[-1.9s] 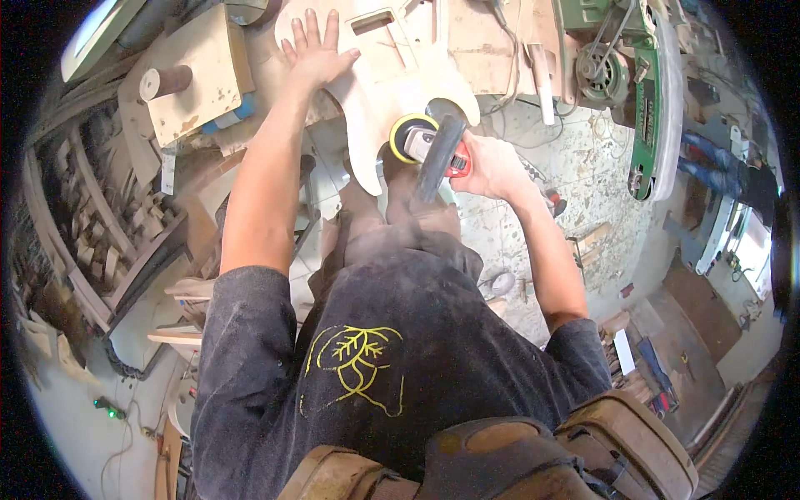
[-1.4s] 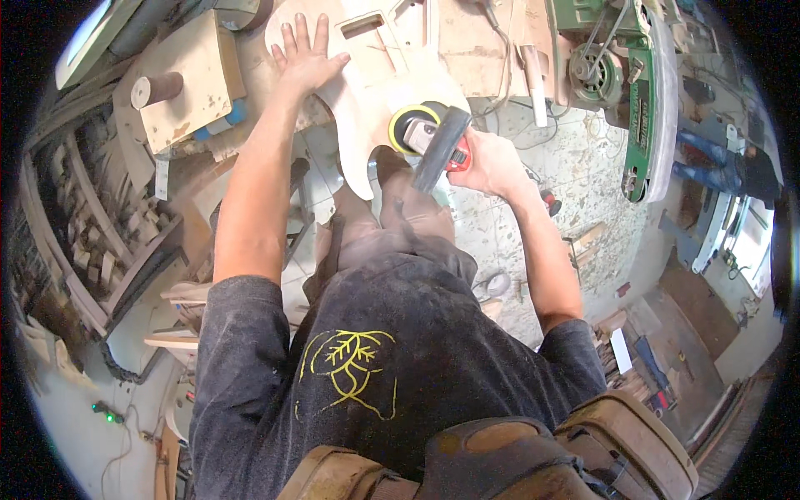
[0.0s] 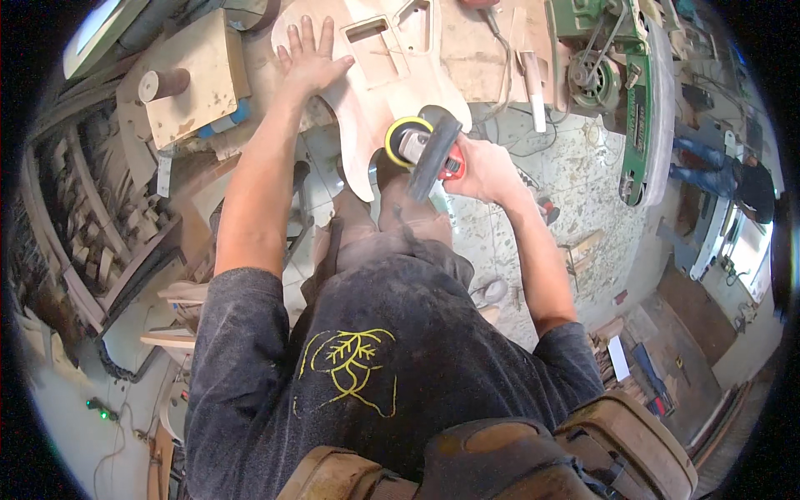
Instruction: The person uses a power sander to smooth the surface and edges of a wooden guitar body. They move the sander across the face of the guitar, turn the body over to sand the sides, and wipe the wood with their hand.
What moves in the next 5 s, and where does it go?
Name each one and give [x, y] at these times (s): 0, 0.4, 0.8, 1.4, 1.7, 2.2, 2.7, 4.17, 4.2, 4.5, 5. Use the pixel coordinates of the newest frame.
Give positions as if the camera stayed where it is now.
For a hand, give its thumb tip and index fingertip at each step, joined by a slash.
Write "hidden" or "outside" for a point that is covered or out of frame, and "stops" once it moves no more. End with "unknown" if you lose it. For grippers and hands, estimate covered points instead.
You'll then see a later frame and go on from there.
red power sander with yellow pad: [432, 151] [431, 142] [432, 146] [422, 154] [424, 152] [420, 161] [415, 170] [415, 166] [417, 167] [417, 162] [417, 155]
right hand: [449, 180]/[457, 146] [446, 175]/[457, 146] [449, 176]/[457, 142] [442, 180]/[450, 149] [441, 179]/[449, 148] [435, 187]/[446, 156] [431, 198]/[442, 164] [428, 198]/[442, 166] [428, 198]/[443, 167] [430, 196]/[444, 164] [432, 188]/[446, 160]

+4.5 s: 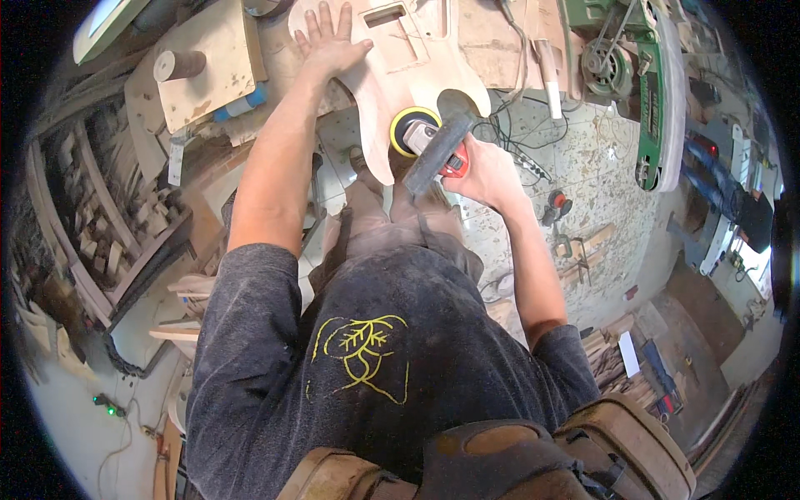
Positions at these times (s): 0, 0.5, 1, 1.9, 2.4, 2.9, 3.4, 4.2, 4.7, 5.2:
red power sander with yellow pad: [436, 146] [437, 139] [441, 138] [448, 137] [452, 129] [459, 125] [463, 127] [468, 128] [467, 128] [453, 129]
right hand: [450, 180]/[463, 149] [452, 172]/[465, 144] [460, 168]/[469, 139] [466, 165]/[477, 135] [470, 159]/[480, 127] [477, 155]/[482, 122] [479, 159]/[488, 130] [482, 161]/[491, 128] [480, 162]/[489, 131] [468, 161]/[477, 128]

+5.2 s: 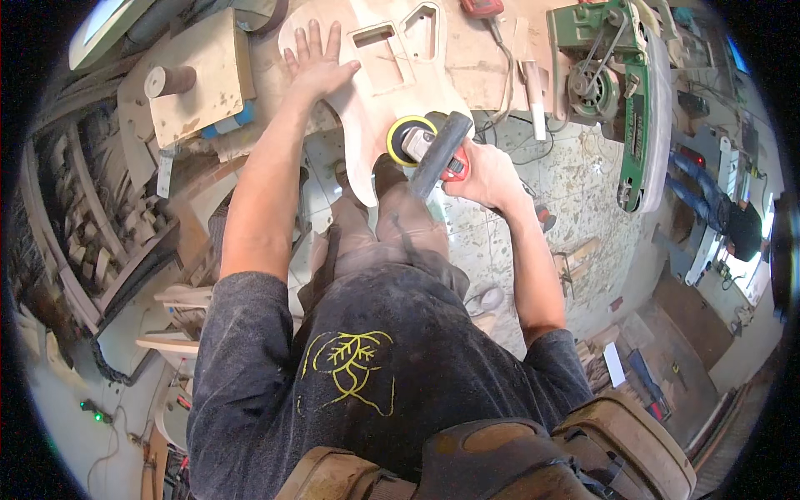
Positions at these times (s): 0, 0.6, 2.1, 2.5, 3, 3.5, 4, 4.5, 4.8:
red power sander with yellow pad: [436, 151] [429, 157] [418, 169] [420, 173] [426, 169] [439, 164] [440, 187] [448, 173] [442, 182]
right hand: [450, 184]/[460, 150] [446, 185]/[458, 156] [434, 198]/[447, 169] [435, 203]/[447, 172] [440, 198]/[453, 169] [453, 195]/[464, 167] [455, 211]/[465, 181] [450, 206]/[465, 182] [447, 208]/[461, 184]

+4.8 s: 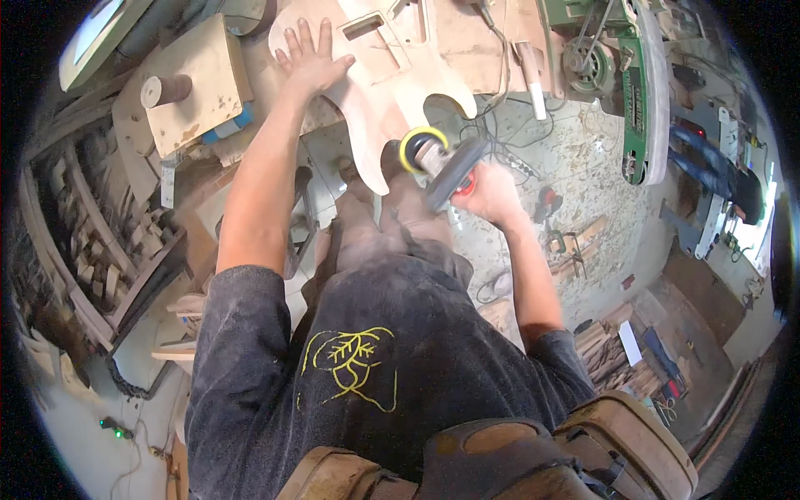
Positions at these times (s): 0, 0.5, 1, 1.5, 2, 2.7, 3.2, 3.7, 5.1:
red power sander with yellow pad: [448, 167] [444, 177] [441, 165] [441, 163] [444, 151] [437, 139] [454, 134] [451, 133] [452, 127]
right hand: [455, 193]/[466, 169] [450, 203]/[462, 178] [453, 189]/[465, 170] [453, 190]/[464, 166] [451, 182]/[463, 156] [451, 173]/[460, 141] [472, 168]/[481, 140] [473, 163]/[477, 131] [479, 153]/[479, 119]

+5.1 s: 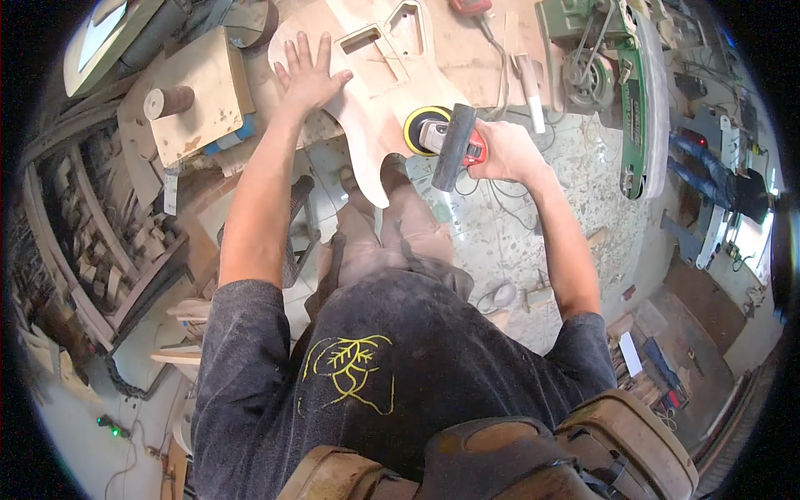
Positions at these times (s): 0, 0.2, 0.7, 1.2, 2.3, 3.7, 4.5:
red power sander with yellow pad: [450, 141] [452, 138] [449, 137] [453, 137] [442, 143] [475, 210] [503, 234]
wooden guitar body: hidden [371, 77] [369, 78] hidden [369, 76] [365, 80] [361, 46]
right hand: [476, 168]/[477, 134] [477, 164]/[478, 130] [473, 163]/[476, 131] [476, 166]/[478, 133] [468, 170]/[463, 134] [487, 237]/[493, 210] [484, 250]/[491, 233]

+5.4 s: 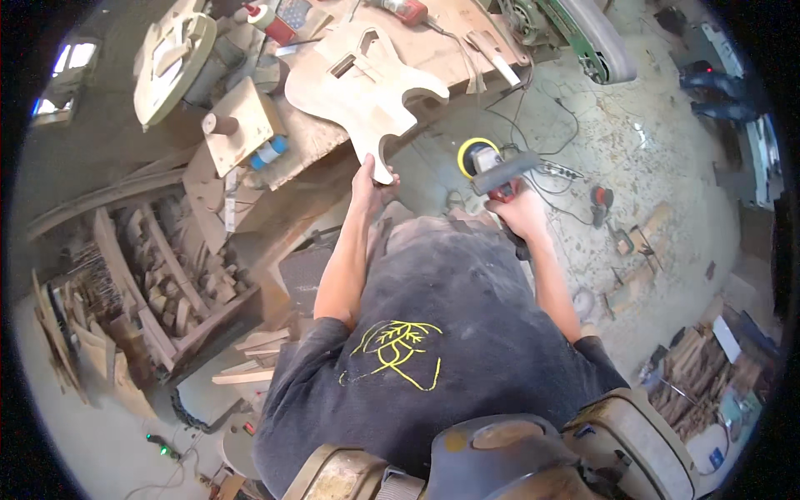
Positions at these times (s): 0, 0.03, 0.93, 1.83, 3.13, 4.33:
red power sander with yellow pad: [498, 175] [494, 173] [452, 136] [435, 137] [428, 146] [431, 155]
left hand: [364, 153]/[382, 158] [366, 155]/[383, 160] [388, 162]/[399, 169] stops
right hand: [491, 203]/[508, 191] [484, 199]/[502, 187] [451, 165]/[467, 145] [435, 165]/[452, 146] [422, 175]/[444, 158] [423, 186]/[445, 170]

